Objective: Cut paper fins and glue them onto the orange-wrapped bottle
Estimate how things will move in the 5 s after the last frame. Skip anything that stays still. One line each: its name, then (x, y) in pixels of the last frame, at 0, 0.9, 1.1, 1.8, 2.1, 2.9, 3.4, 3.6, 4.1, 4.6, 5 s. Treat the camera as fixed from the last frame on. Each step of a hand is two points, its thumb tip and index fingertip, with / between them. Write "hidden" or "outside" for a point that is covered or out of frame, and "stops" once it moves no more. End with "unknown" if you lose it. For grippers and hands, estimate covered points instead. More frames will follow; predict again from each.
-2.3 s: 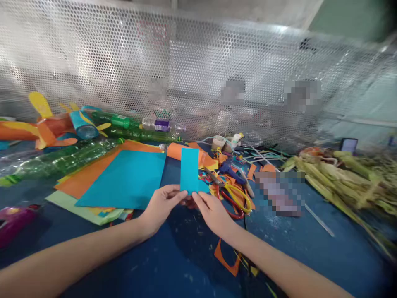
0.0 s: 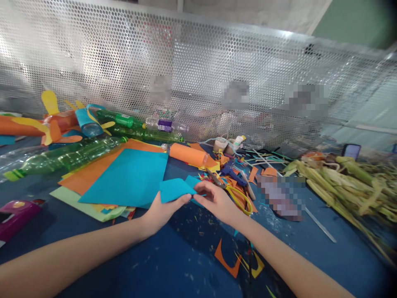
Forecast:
blue paper strip: (176, 190) (181, 196) (185, 190) (202, 180) (192, 208) (177, 209) (181, 189) (180, 184) (175, 170) (181, 181) (181, 181)
red and yellow scissors: (231, 191) (231, 191) (231, 191) (231, 191) (231, 191) (227, 197) (238, 179) (232, 173) (225, 197) (218, 199) (219, 199)
left hand: (190, 194)/(190, 193) (197, 203)/(199, 195) (194, 201)/(198, 187) (166, 173)/(180, 173) (189, 181)/(192, 176) (187, 202)/(195, 180) (185, 192)/(191, 167) (182, 186)/(186, 161) (176, 175)/(179, 150) (180, 186)/(187, 157) (181, 187)/(188, 159)
right hand: (195, 196)/(194, 193) (194, 201)/(192, 194) (201, 185)/(199, 185) (214, 176)/(212, 171) (203, 190)/(201, 183) (226, 201)/(232, 195) (230, 180)/(231, 184) (227, 177)/(220, 185) (220, 201)/(219, 213) (214, 206)/(215, 214) (213, 208)/(216, 218)

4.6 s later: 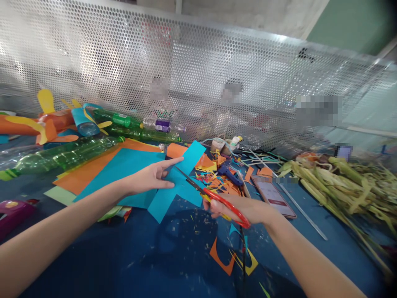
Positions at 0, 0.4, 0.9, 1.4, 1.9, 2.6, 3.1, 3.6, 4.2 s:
right hand: (209, 204)/(210, 213) (208, 206)/(210, 216) (208, 204)/(215, 215) (208, 205)/(215, 215) (206, 202)/(214, 214) (205, 198)/(214, 210) (202, 198)/(215, 208) (201, 205)/(214, 213) (201, 204)/(214, 214)

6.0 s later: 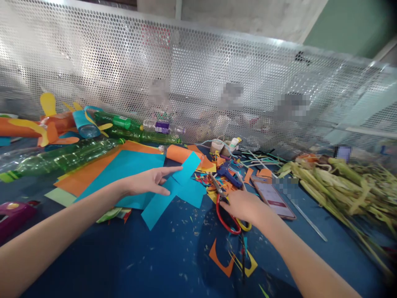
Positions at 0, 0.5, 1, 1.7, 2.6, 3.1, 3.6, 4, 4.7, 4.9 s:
blue paper strip: (170, 190) (162, 222) (180, 218) (178, 215) (189, 203) (191, 203) (192, 203) (192, 203) (191, 196) (191, 196)
short blue paper piece: hidden (201, 179) (211, 155) (212, 158) stops
left hand: (172, 194)/(184, 167) (177, 213)/(192, 185) (189, 199)/(192, 201) (188, 196)/(192, 195) (192, 210)/(199, 209) (194, 211)/(197, 211) (193, 210)/(195, 214) (193, 210)/(195, 215) (192, 205)/(191, 210) (192, 205)/(193, 209)
right hand: (221, 200)/(230, 205) (213, 177)/(215, 177) (216, 148)/(215, 147) (187, 229)/(183, 220) (198, 201)/(199, 205) (199, 197)/(201, 200) (201, 197)/(203, 201) (202, 196)/(204, 202) (193, 206)/(201, 211) (192, 206)/(199, 211)

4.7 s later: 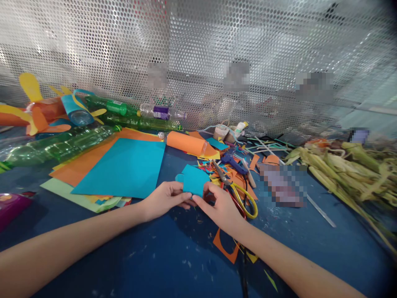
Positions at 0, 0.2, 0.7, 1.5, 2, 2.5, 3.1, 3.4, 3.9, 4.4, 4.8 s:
blue paper strip: (194, 185) (193, 186) (192, 184) (194, 179) (191, 183) (192, 183) (196, 176) (196, 175) (194, 177) (190, 181) (193, 189)
left hand: (195, 195)/(194, 199) (195, 195)/(196, 199) (194, 197)/(195, 197) (195, 190)/(194, 187) (194, 198)/(196, 188) (192, 195)/(191, 194) (189, 187)/(187, 190) (189, 186)/(188, 190) (190, 190)/(189, 190) (189, 187)/(187, 183) (195, 203)/(183, 199)
right hand: (196, 195)/(204, 200) (195, 196)/(203, 201) (197, 196)/(202, 200) (199, 190)/(201, 196) (198, 193)/(198, 195) (197, 195)/(201, 199) (200, 188)/(205, 193) (201, 186)/(204, 192) (204, 187)/(201, 190) (203, 189)/(207, 188) (196, 196)/(197, 192)

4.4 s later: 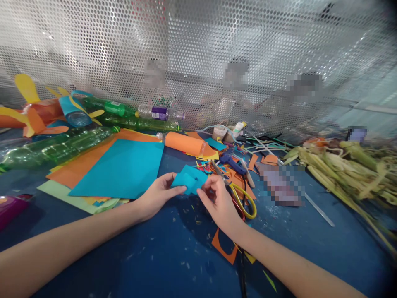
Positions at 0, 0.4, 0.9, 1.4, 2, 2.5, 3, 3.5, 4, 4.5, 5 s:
blue paper strip: (188, 182) (190, 189) (192, 192) (187, 204) (188, 197) (181, 175) (175, 161) (180, 178) stops
red and yellow scissors: (234, 192) (234, 192) (234, 192) (234, 192) (229, 193) (233, 170) (227, 188) (221, 197) (219, 199) (217, 198) (215, 198)
left hand: (186, 188)/(184, 184) (193, 203)/(181, 200) (186, 198)/(189, 174) (191, 201)/(195, 188) (189, 196)/(191, 176) (183, 181)/(182, 160) (174, 168)/(178, 146) (178, 184)/(188, 158) stops
right hand: (201, 190)/(205, 188) (194, 197)/(195, 193) (197, 192)/(197, 194) (206, 185)/(207, 184) (227, 194)/(234, 195) (227, 171)/(219, 186) (221, 193)/(227, 206) (217, 203)/(224, 213) (215, 207)/(225, 215) (213, 210)/(223, 213) (212, 212)/(224, 211)

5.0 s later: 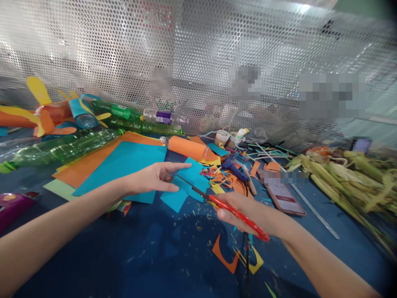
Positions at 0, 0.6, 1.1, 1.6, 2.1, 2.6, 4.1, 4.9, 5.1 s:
blue paper strip: (181, 185) (180, 184) (180, 184) (179, 185) (179, 186) (178, 186) (190, 204) (188, 206) (191, 202)
red and yellow scissors: (218, 204) (216, 203) (215, 202) (214, 203) (213, 205) (222, 212) (241, 198) stops
left hand: (180, 189)/(192, 166) (178, 188)/(190, 165) (178, 188)/(189, 165) (178, 191)/(190, 168) (178, 192)/(189, 168) (177, 192)/(188, 168) (188, 211)/(196, 180) (193, 206)/(185, 203) (191, 201)/(185, 204)
right hand: (214, 218)/(226, 217) (211, 215)/(225, 215) (207, 213)/(224, 214) (206, 214)/(224, 217) (206, 213)/(224, 218) (220, 226)/(230, 225) (206, 194)/(206, 191) (197, 204)/(199, 202) (199, 201)/(201, 199)

